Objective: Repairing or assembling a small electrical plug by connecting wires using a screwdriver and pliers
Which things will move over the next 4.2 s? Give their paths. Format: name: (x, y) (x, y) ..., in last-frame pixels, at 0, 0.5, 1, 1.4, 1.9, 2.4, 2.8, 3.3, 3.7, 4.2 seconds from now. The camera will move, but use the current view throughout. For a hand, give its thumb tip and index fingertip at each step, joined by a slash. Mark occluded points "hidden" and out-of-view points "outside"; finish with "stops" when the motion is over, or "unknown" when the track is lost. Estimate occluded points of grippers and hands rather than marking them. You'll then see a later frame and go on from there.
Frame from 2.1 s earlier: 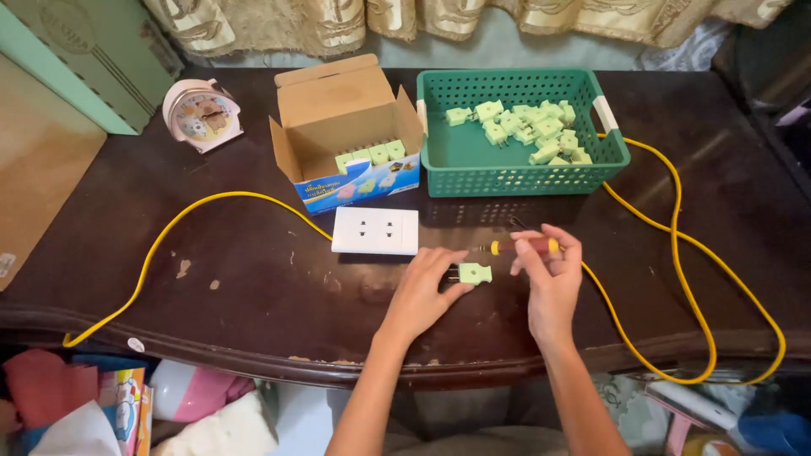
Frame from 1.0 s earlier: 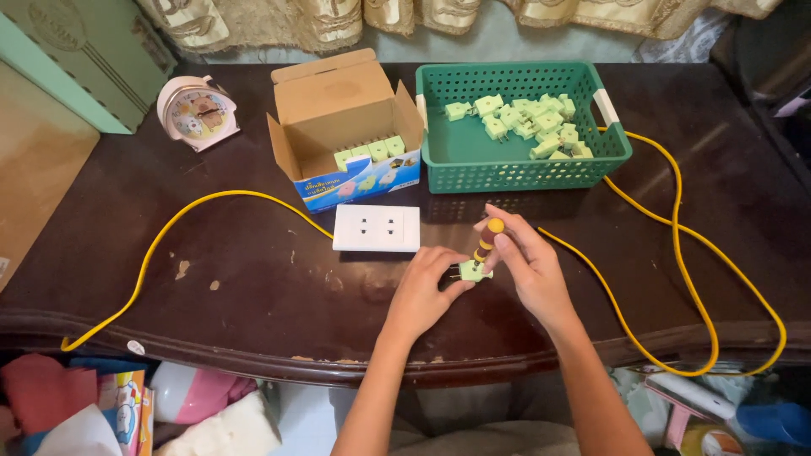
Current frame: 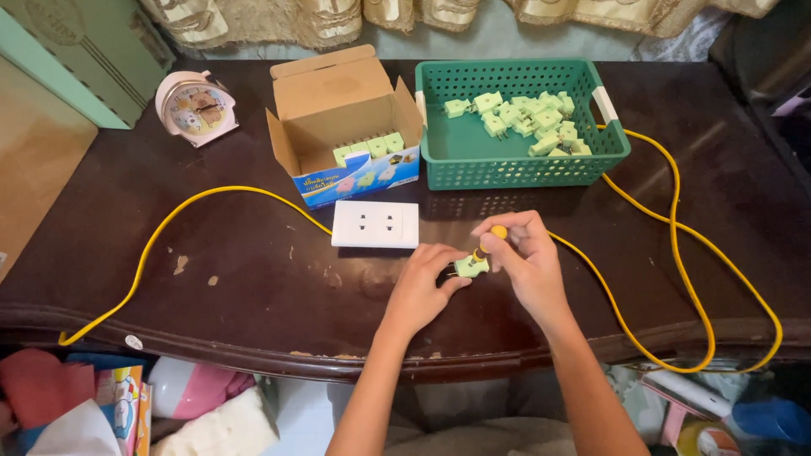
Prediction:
red and yellow screwdriver: (487, 246) (480, 242) (484, 245) (477, 246) (477, 250) (472, 255) (473, 257) (480, 252) stops
right hand: (486, 237)/(494, 226) (481, 232)/(479, 215) (482, 236)/(493, 222) (480, 235)/(472, 217) (486, 234)/(468, 219) (477, 244)/(461, 236) (480, 242)/(458, 226) (489, 235)/(488, 233) (497, 231)/(479, 215) (495, 230)/(476, 214)

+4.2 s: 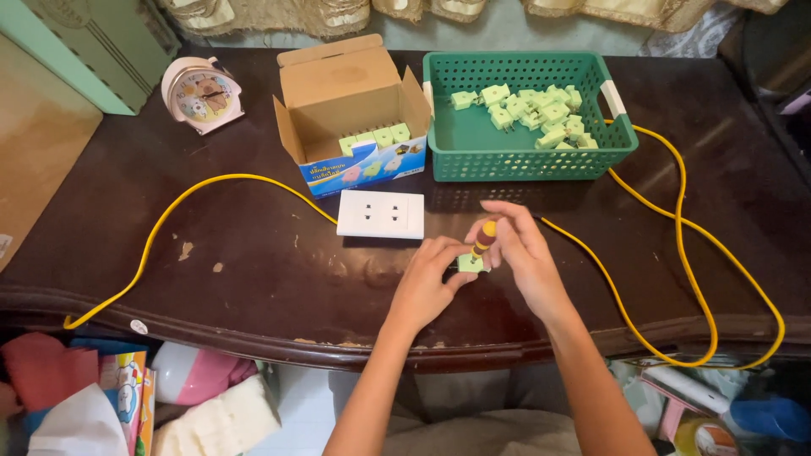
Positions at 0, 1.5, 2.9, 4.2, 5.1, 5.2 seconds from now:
red and yellow screwdriver: (483, 241) (489, 234) (509, 227) (514, 226) (511, 222) (511, 220)
small metal screw: hidden hidden hidden (474, 247) (468, 231) (468, 231)
left hand: (472, 278)/(474, 255) (472, 275)/(471, 253) (472, 274)/(469, 253) (477, 288)/(454, 221) (478, 298)/(455, 226) (486, 286)/(455, 225)
right hand: (502, 222)/(483, 206) (507, 219)/(484, 205) (529, 208)/(516, 203) (539, 205)/(522, 205) stops

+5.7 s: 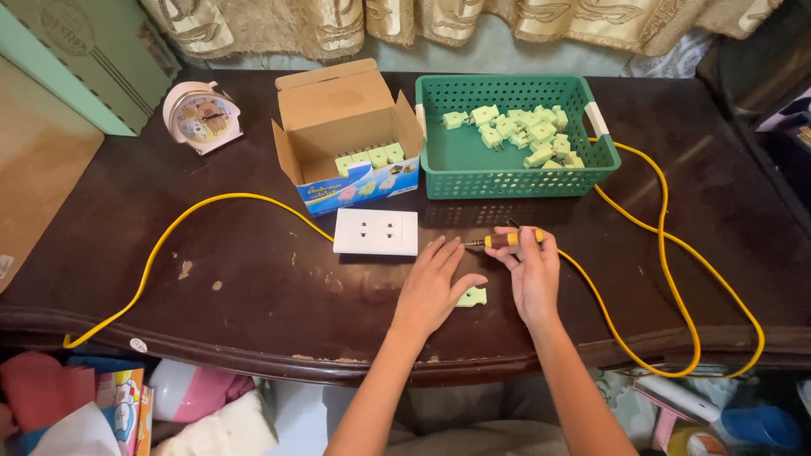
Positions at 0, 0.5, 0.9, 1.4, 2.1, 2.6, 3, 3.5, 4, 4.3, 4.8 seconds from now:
red and yellow screwdriver: (504, 239) (511, 238) (508, 238) (506, 239) (507, 244) (491, 254) (486, 260) stops
light green plug body: (471, 296) (470, 295) (469, 266) stops
brass plug prong: hidden hidden hidden hidden (451, 265) (450, 230) (456, 234) (454, 238) (454, 243) stops
left hand: (483, 279)/(461, 247) (478, 315)/(464, 280) (477, 280)/(465, 265) (477, 290)/(463, 275) (450, 268)/(442, 268) (444, 238)/(445, 236) (454, 243)/(449, 232) (454, 247)/(450, 237) (452, 252)/(450, 245) (452, 255)/(448, 246) (447, 258)/(446, 246)
right hand: (527, 230)/(523, 228) (506, 246)/(518, 238) (505, 246)/(517, 238) (504, 246)/(516, 238) (502, 242)/(504, 234) (481, 253)/(477, 247) (472, 263)/(473, 256) stops

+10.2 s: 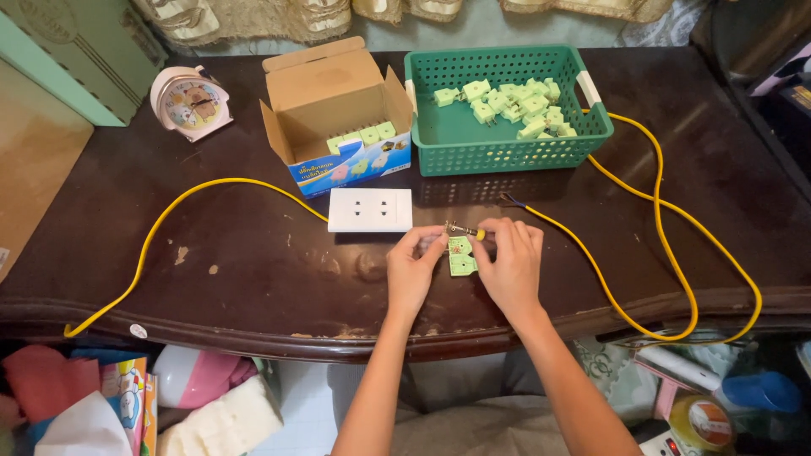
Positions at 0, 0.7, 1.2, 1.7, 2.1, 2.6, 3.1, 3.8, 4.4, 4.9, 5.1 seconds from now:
red and yellow screwdriver: (482, 234) (488, 232) (495, 232) (501, 230) (499, 229) (491, 230) stops
brass plug prong: (452, 251) (452, 251) (452, 251) (452, 250) (452, 249) (453, 225) (458, 207) stops
left hand: (448, 240)/(446, 230) (446, 238)/(445, 229) (432, 242)/(430, 242) (448, 251)/(444, 255) (446, 249)/(442, 256) (444, 230)/(443, 235) (455, 216)/(451, 208) stops
right hand: (472, 239)/(482, 231) (479, 235)/(489, 231) (481, 232)/(496, 229) (485, 229)/(502, 223) (484, 230)/(499, 221) (476, 232)/(488, 220) (478, 231)/(485, 227) (473, 234)/(479, 232) stops

